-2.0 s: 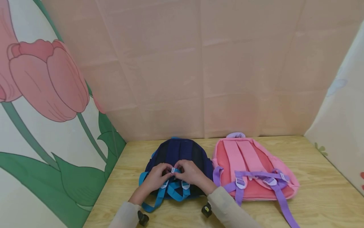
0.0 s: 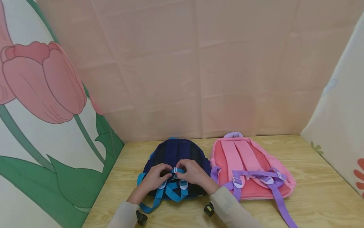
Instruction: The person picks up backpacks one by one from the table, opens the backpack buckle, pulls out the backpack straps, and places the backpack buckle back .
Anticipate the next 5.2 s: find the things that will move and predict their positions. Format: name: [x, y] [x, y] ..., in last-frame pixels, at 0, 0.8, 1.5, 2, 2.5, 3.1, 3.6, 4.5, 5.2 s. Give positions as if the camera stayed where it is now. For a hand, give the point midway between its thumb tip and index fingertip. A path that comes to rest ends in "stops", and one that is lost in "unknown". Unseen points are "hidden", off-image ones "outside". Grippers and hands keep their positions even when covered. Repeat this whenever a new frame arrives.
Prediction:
blue backpack chest strap with white slider: [177, 170] [177, 170] [179, 170] [179, 171] [180, 171] [182, 170] [183, 170] stops
right hand: [184, 172] [185, 172] [186, 172] [188, 173] [189, 173] [192, 172] [193, 172] [197, 172] [200, 172]

